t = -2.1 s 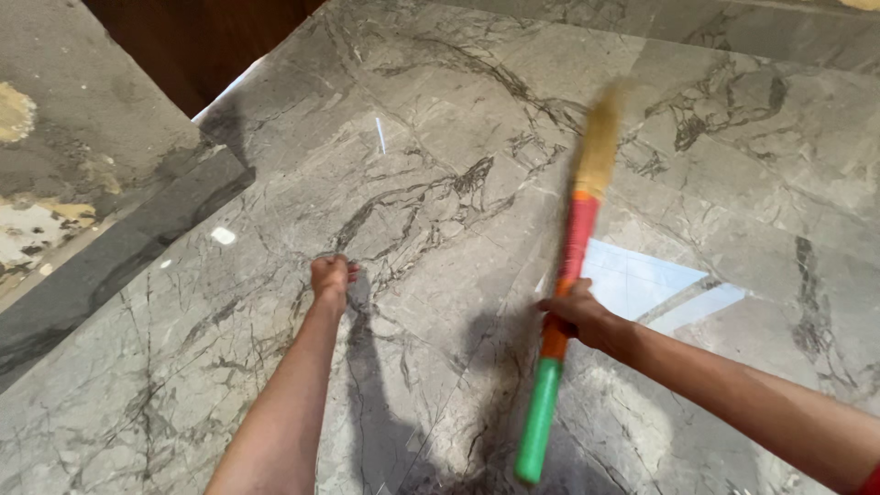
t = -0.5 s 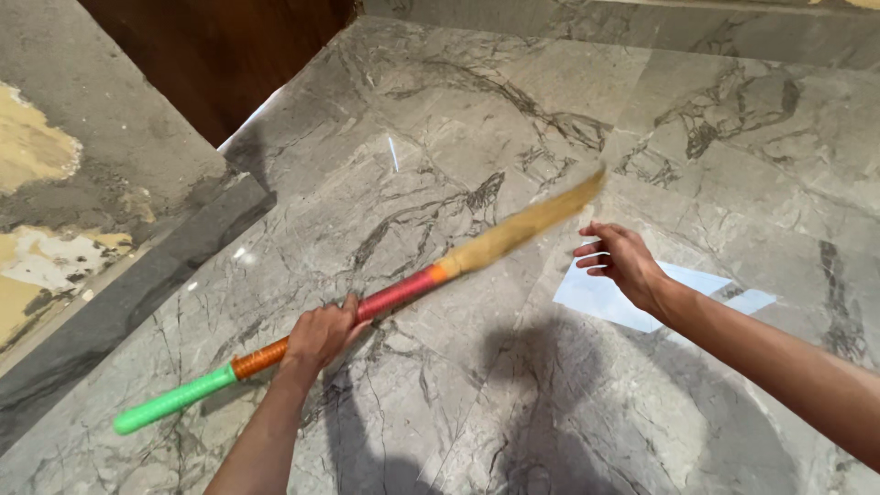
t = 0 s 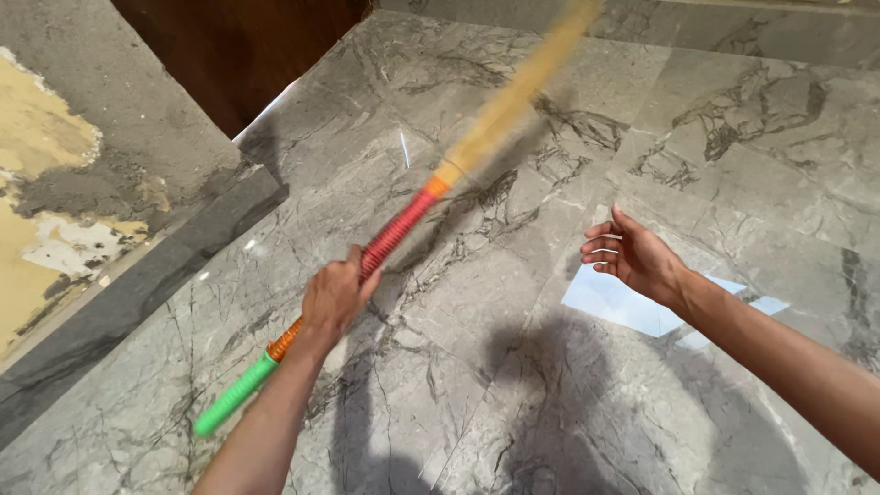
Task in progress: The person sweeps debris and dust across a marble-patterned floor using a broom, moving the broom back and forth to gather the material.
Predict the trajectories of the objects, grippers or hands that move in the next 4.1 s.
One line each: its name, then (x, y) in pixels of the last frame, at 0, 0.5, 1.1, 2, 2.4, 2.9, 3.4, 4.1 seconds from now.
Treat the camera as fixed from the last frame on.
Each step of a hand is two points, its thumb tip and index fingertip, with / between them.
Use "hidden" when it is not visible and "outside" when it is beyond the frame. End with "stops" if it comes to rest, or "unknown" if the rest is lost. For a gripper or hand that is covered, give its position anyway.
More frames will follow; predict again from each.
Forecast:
grass broom with red, orange and green handle: (395, 235) (362, 240) (397, 267) (373, 245) (385, 199) (397, 190) (440, 221) (404, 242)
left hand: (384, 272)/(359, 265) (371, 251)/(353, 266) (397, 287)/(375, 301) (380, 280)/(358, 282) (387, 241)/(362, 210) (404, 209)/(385, 193) (427, 253)/(424, 214) (372, 272)/(369, 236)
right hand: (618, 207)/(591, 238) (607, 216)/(605, 253) (627, 214)/(613, 258) (629, 236)/(617, 275) (618, 232)/(609, 270) (623, 245)/(596, 273) (661, 205)/(604, 206) (653, 234)/(626, 248)

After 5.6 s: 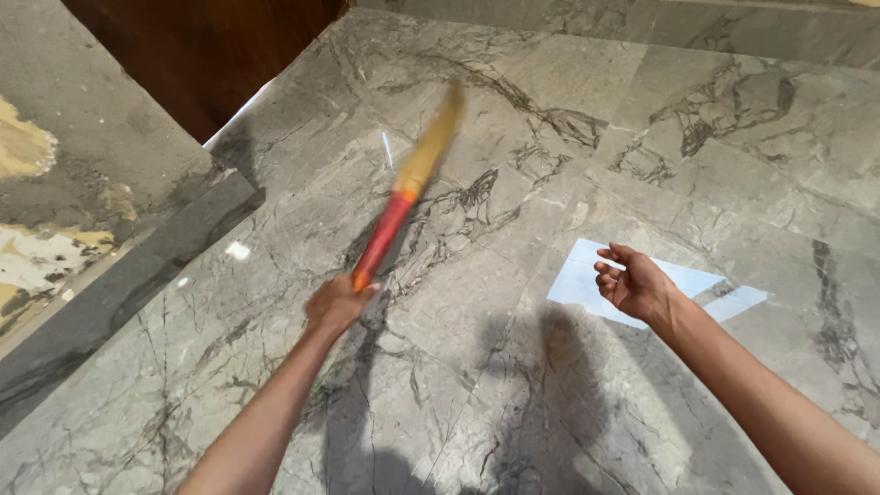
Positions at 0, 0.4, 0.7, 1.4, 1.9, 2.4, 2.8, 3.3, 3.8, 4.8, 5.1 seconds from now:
grass broom with red, orange and green handle: (377, 247) (528, 253) (647, 222) (519, 186) (570, 223) (584, 174) (525, 213) (590, 182) (577, 229) (578, 255) (581, 273)
left hand: (378, 290)/(359, 298) (544, 321)/(525, 305) (494, 329)/(491, 306) (428, 345)/(438, 298) (420, 350)/(429, 305) (420, 325)/(443, 298) (423, 318)/(437, 302) (419, 316)/(437, 296) (422, 320)/(440, 297) (420, 333)/(444, 293) (426, 328)/(452, 289)
right hand: (612, 244)/(599, 254) (527, 270)/(523, 287) (632, 239)/(631, 257) (544, 255)/(552, 216) (554, 294)/(574, 259) (594, 209)/(591, 224) (544, 294)/(552, 272) (600, 244)/(614, 251) (674, 288)/(678, 269) (602, 292)/(613, 270) (593, 314)/(607, 286)

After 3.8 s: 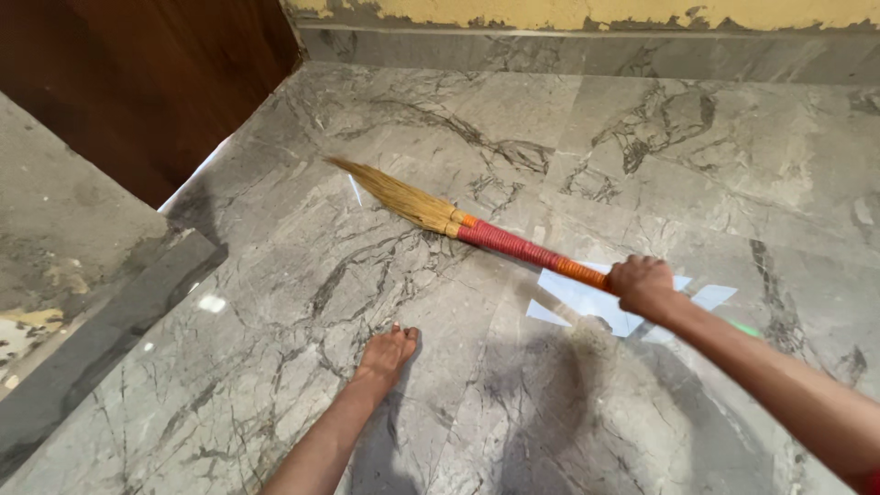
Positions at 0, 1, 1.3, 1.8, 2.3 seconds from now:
grass broom with red, orange and green handle: (529, 253) (534, 277) (539, 294) (681, 225) (561, 247)
left hand: (391, 359)/(407, 334) (390, 373)/(411, 329) (395, 367)/(418, 324) (420, 363)/(414, 337) (396, 266)/(397, 257)
right hand: (622, 298)/(623, 280) (561, 309)/(567, 288) (554, 331)/(563, 303) (670, 246)/(689, 243) (556, 281)/(565, 270)

